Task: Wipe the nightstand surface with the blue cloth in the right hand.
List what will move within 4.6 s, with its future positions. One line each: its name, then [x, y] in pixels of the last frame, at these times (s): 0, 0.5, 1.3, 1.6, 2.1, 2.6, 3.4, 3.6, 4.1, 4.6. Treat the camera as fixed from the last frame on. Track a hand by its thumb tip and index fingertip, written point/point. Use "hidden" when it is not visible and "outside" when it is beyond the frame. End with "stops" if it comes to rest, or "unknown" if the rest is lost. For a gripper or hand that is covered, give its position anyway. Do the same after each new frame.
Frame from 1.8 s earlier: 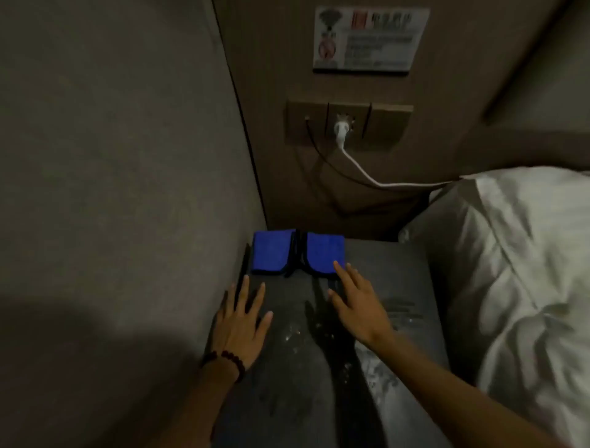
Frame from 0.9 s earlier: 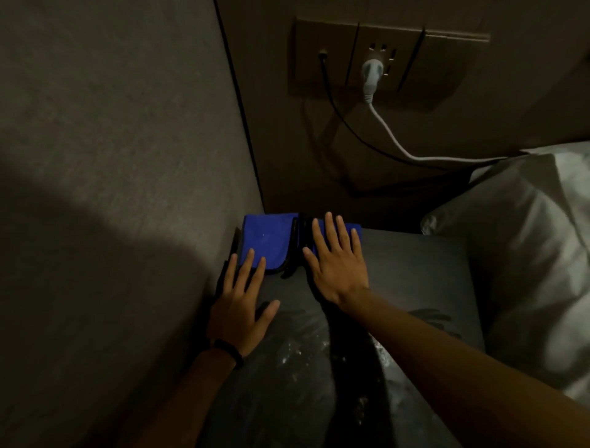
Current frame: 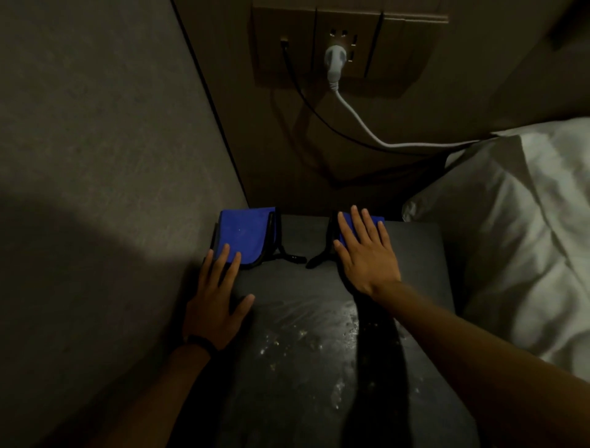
blue cloth with black trim: [360, 236] [399, 245] [424, 270] [407, 276] [351, 285] [334, 287] [269, 289] [252, 288] [242, 286] [251, 310]
left hand: [253, 293]/[239, 252] [253, 292]/[240, 251] [252, 289]/[238, 252] [246, 283]/[237, 251] [238, 279]/[237, 251] [230, 275]/[238, 251] stops
right hand: [339, 241]/[344, 213] [379, 249]/[385, 220] [400, 276]/[409, 246] [383, 284]/[391, 251] [322, 293]/[332, 258] [308, 300]/[329, 266] [244, 309]/[261, 269] [227, 314]/[241, 272] [219, 328]/[222, 290] [243, 345]/[236, 305]

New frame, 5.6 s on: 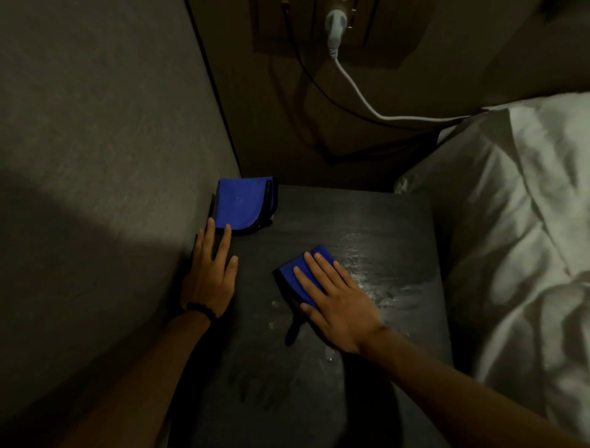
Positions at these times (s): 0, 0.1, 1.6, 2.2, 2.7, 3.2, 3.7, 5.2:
blue cloth with black trim: [308, 276] [321, 275] [410, 307] [331, 293] [261, 293] [237, 315] [257, 320] [420, 351]
left hand: [234, 256]/[226, 226] [232, 258]/[223, 229] [223, 266]/[203, 245] [218, 266]/[201, 245] [216, 265]/[198, 245] [213, 265]/[200, 247] [214, 266]/[198, 247] [221, 274]/[202, 255]
right hand: [301, 303]/[299, 264] [313, 301]/[313, 263] [383, 318]/[404, 289] [304, 305]/[324, 271] [243, 316]/[252, 276] [231, 349]/[218, 315] [225, 351]/[235, 303] [384, 369]/[409, 323]

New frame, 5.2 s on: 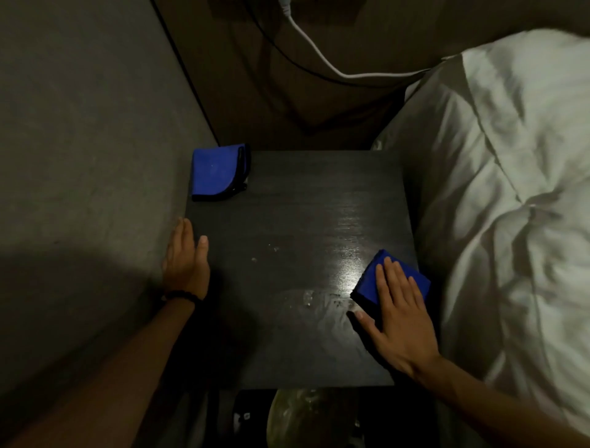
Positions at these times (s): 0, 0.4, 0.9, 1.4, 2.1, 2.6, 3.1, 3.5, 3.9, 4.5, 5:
blue cloth with black trim: [390, 287] [384, 324] [317, 312] [255, 302] [206, 308] [231, 340] [315, 345] [381, 346] [407, 353] [349, 362] [251, 355]
left hand: [201, 236]/[183, 221] [200, 236]/[181, 219] [200, 236]/[183, 218] [198, 236]/[184, 218] [193, 237]/[184, 217] [206, 241]/[183, 219] [205, 249]/[186, 226] [203, 249]/[185, 227] [201, 247]/[183, 227] [201, 247]/[171, 232] [195, 246]/[173, 234]
right hand: [357, 306]/[381, 266] [337, 342]/[375, 302] [265, 350]/[302, 290] [208, 357]/[235, 284] [161, 376]/[178, 305] [218, 410]/[204, 336] [304, 411]/[291, 339] [354, 398]/[353, 332] [374, 391]/[386, 333] [302, 410]/[328, 346] [210, 422]/[226, 346]

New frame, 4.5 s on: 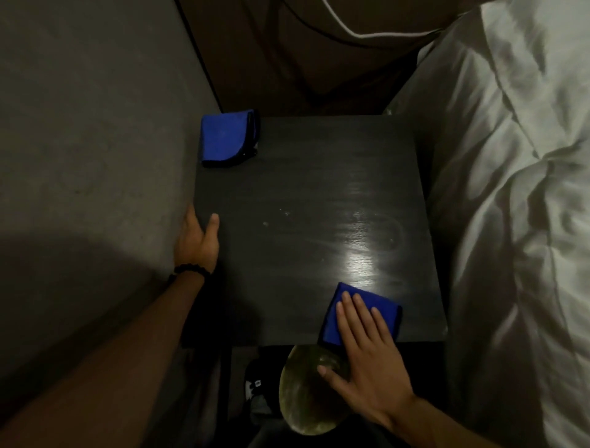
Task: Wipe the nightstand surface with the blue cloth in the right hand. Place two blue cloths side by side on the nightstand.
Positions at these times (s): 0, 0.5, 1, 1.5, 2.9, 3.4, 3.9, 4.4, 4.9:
blue cloth with black trim: [361, 320] [268, 314] [225, 309] [230, 323] [395, 170] [359, 150] [329, 146] [229, 143] [219, 144]
blue cloth with black trim: [229, 138] [229, 138] [229, 138] [229, 138] [229, 138] [231, 135] [212, 108] [196, 76] [247, 100]
left hand: [213, 212]/[183, 199] [207, 210]/[185, 200] [208, 209]/[186, 202] [208, 209]/[187, 202] [242, 160]/[220, 133] [230, 129]/[207, 130] [212, 102]/[202, 95] [194, 72]/[184, 59] [246, 98]/[241, 83]
right hand: [316, 364]/[341, 306] [229, 374]/[241, 306] [198, 361]/[192, 309] [235, 349]/[206, 329] [386, 186]/[384, 151] [329, 153]/[341, 130] [309, 162]/[323, 132] [215, 161]/[215, 133] [325, 99]/[327, 102]

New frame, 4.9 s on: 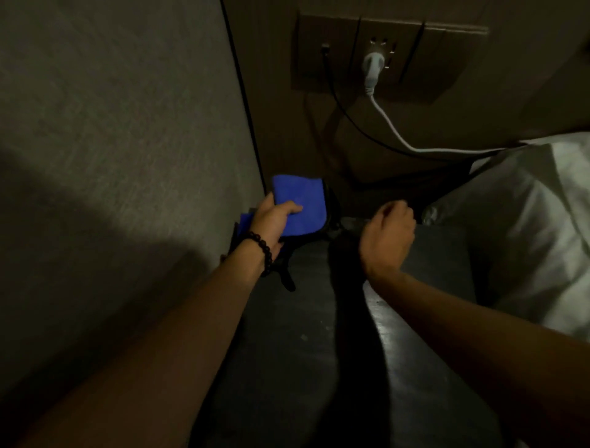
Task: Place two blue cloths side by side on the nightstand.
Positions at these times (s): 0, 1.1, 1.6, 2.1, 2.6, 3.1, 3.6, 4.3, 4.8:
blue cloth with black trim: [301, 205] [329, 233] [373, 234] [420, 244] [445, 264] [455, 296] [427, 308] [324, 293] [284, 295]
left hand: [302, 207]/[298, 189] [281, 240]/[275, 215] [275, 250]/[261, 225] [273, 256]/[257, 231] [270, 264]/[257, 239] [262, 270]/[258, 247] [244, 266]/[234, 247] [233, 261]/[238, 247] [234, 259]/[244, 249]
right hand: [382, 216]/[383, 216] [307, 239]/[313, 211] [353, 239]/[355, 212] [401, 248]/[404, 221] [424, 263]/[429, 237] [431, 294]/[440, 267] [398, 308]/[409, 280] [294, 302]/[305, 268] [248, 316]/[258, 278]

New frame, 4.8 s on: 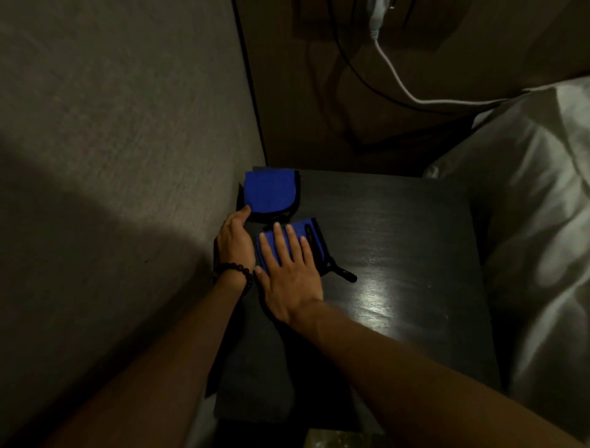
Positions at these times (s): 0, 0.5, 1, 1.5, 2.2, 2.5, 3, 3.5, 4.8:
blue cloth with black trim: [291, 248] [281, 259] [331, 271] [402, 273] [469, 312] [444, 331] [369, 310] [297, 313] [399, 343]
left hand: [242, 211]/[250, 204] [245, 209]/[249, 205] [263, 220]/[244, 202] [260, 232]/[249, 213] [265, 234]/[249, 217] [264, 231]/[247, 214] [261, 231]/[246, 212] [262, 225]/[244, 211] [273, 260]/[256, 235]
right hand: [258, 266]/[266, 230] [256, 296]/[247, 273] [318, 300]/[301, 271] [383, 297]/[373, 264] [442, 313]/[450, 286] [403, 327]/[427, 300] [336, 322]/[344, 286] [270, 354]/[260, 312] [389, 375]/[365, 343]

